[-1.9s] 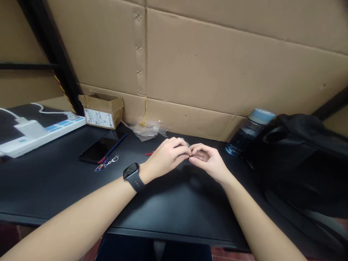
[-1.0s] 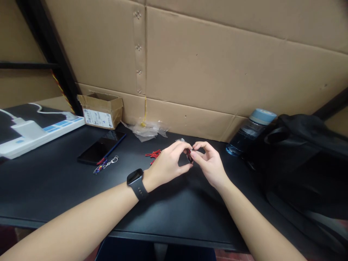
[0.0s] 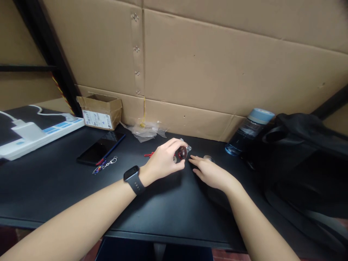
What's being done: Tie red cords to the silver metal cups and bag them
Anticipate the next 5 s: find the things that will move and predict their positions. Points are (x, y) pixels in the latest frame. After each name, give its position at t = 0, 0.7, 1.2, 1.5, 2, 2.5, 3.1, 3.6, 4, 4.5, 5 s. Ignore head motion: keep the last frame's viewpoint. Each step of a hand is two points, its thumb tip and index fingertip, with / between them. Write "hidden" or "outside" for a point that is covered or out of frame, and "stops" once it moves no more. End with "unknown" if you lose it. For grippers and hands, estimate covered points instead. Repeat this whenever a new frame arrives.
silver metal cup: (182, 153) (182, 154) (182, 154) (175, 147) (160, 133) (162, 135) (167, 143) (171, 145) hidden hidden hidden
silver metal cup: (176, 159) (176, 159) (176, 159) (176, 159) (176, 159) (172, 159) (193, 148) (185, 150) (185, 159) (188, 159) (185, 157)
left hand: (181, 159)/(190, 149) (181, 160)/(190, 150) (181, 160)/(190, 150) (176, 152)/(181, 142) (170, 138)/(165, 131) (172, 141)/(168, 132) (179, 146)/(176, 144) (183, 148)/(177, 149) (181, 149)/(180, 146) (181, 151)/(183, 151) (179, 155)/(181, 150)
right hand: (194, 170)/(188, 161) (199, 174)/(188, 166) (190, 186)/(184, 183) (184, 192)/(175, 184) (190, 172)/(185, 169) (177, 172)/(169, 157) (190, 155)/(186, 145) (185, 156)/(181, 146) (187, 163)/(180, 159) (183, 161)/(181, 147) (188, 160)/(189, 143)

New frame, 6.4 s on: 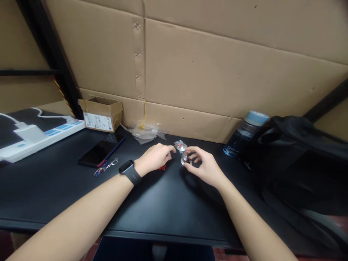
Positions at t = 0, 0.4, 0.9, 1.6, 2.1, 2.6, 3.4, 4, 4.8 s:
short red cord: hidden hidden hidden (173, 150) (178, 150) (181, 151) stops
left hand: (170, 156)/(175, 154) (171, 149)/(176, 148) (181, 153)/(181, 153) (181, 151)/(182, 152) (181, 150)/(182, 150) (181, 150)/(186, 150) (182, 157)/(184, 157) (184, 156)/(186, 153) (186, 158)/(186, 158)
right hand: (186, 165)/(185, 152) (186, 166)/(183, 155) (184, 167)/(182, 156) (184, 171)/(180, 162) (185, 167)/(182, 157) (184, 167)/(182, 155) (186, 164)/(185, 153) stops

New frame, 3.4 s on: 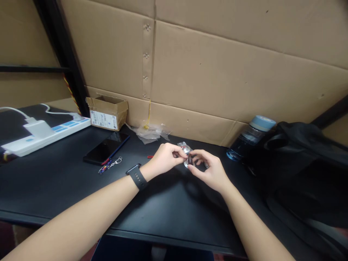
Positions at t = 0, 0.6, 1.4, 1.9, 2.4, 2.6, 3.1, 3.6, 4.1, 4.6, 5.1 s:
left hand: (187, 159)/(189, 159) (188, 158)/(190, 155) (190, 160)/(190, 160) (190, 164)/(191, 163) (191, 163)/(190, 161) (192, 162)/(190, 158) (193, 160)/(191, 157) (191, 158)/(192, 156) (193, 163)/(193, 162) stops

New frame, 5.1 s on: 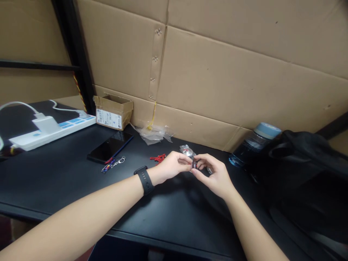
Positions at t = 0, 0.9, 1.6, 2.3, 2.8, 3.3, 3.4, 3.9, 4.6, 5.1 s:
left hand: (197, 169)/(196, 166) (199, 173)/(200, 171) (200, 176)/(201, 171) (199, 174)/(199, 171) (199, 172)/(199, 169) (198, 175)/(197, 173) (198, 175)/(197, 173) (196, 174)/(200, 171) (199, 173)/(200, 170) (199, 171)/(199, 170)

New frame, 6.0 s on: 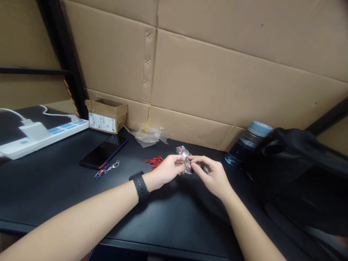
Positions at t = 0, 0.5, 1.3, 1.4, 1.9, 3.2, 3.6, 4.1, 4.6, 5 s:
silver metal cup: hidden hidden hidden hidden hidden hidden hidden (187, 183) (179, 168) (180, 168)
left hand: (194, 166)/(193, 167) (194, 167)/(191, 168) (190, 165)/(189, 166) (190, 165)/(189, 166) (189, 159)/(191, 162) (192, 160)/(191, 156) (195, 168)/(193, 161) (193, 195)/(194, 184) (185, 174)/(185, 171) (187, 173)/(183, 172)

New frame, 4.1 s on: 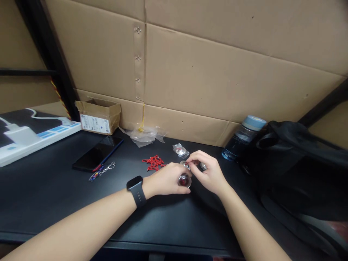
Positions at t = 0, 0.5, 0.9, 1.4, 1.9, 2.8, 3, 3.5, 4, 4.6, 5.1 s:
silver metal cup: (184, 181) (176, 166) (177, 166) (177, 163) (169, 150) hidden hidden hidden hidden hidden hidden
left hand: (190, 192)/(191, 181) (182, 172)/(182, 168) (184, 171)/(180, 170) (182, 166)/(184, 166) (177, 153)/(179, 150) (179, 151)/(181, 153) (178, 151)/(180, 153) (179, 152)/(181, 153) stops
right hand: (191, 163)/(188, 164) (190, 162)/(187, 162) (188, 165)/(183, 163) (187, 165)/(179, 163) (183, 165)/(179, 164) (175, 166)/(170, 161) (173, 168)/(167, 161) (173, 166)/(172, 158) (174, 164)/(172, 156) (176, 161)/(174, 155) (179, 159)/(176, 151)

